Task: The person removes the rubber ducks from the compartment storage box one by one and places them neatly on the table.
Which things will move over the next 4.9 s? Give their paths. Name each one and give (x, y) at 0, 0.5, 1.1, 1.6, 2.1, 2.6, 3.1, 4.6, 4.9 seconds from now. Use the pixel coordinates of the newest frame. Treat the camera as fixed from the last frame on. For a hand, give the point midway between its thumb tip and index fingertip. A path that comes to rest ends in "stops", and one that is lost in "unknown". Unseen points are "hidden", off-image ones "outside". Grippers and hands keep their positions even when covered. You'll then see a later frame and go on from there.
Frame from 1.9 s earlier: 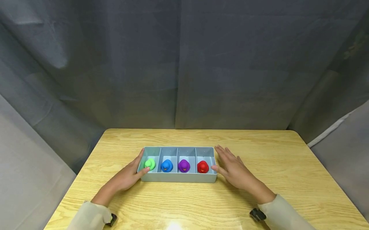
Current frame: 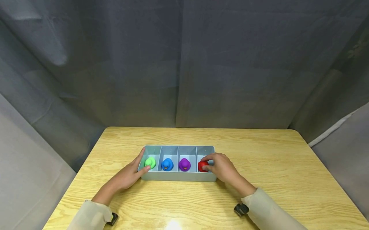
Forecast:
red rubber duck: (203, 166) (203, 165) (204, 162) (207, 157) (213, 154) (221, 153) (226, 158) (228, 164) (228, 164)
right hand: (207, 164) (208, 162) (209, 159) (212, 155) (217, 152) (225, 151) (231, 154) (232, 157) (229, 154)

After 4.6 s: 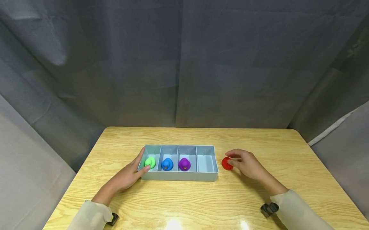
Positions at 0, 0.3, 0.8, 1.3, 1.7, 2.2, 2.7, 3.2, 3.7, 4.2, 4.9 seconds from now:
right hand: (231, 157) (229, 154) (219, 150) (208, 149) (201, 151) (195, 155) (190, 157) (188, 159) (187, 161) (188, 161) (189, 156)

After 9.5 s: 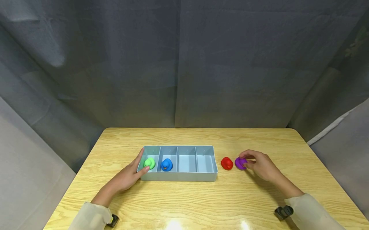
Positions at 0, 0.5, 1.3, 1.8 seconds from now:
right hand: (245, 159) (245, 158) (235, 152) (223, 150)

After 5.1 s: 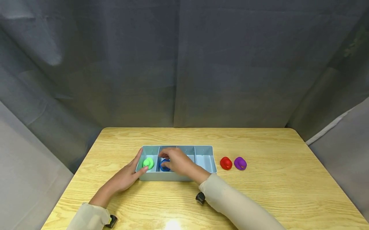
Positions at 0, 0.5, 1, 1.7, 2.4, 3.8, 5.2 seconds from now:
blue rubber duck: (165, 165) (165, 165) (165, 165) (165, 165) (166, 161) (174, 152) (193, 153)
right hand: (166, 159) (167, 159) (167, 162) (168, 161) (169, 155) (178, 149) (198, 149)

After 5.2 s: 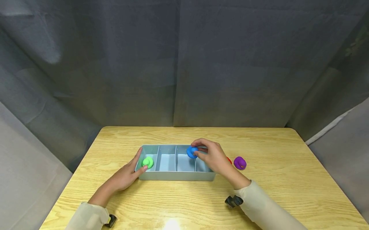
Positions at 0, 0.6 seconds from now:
blue rubber duck: (193, 152) (203, 152)
right hand: (197, 149) (208, 149)

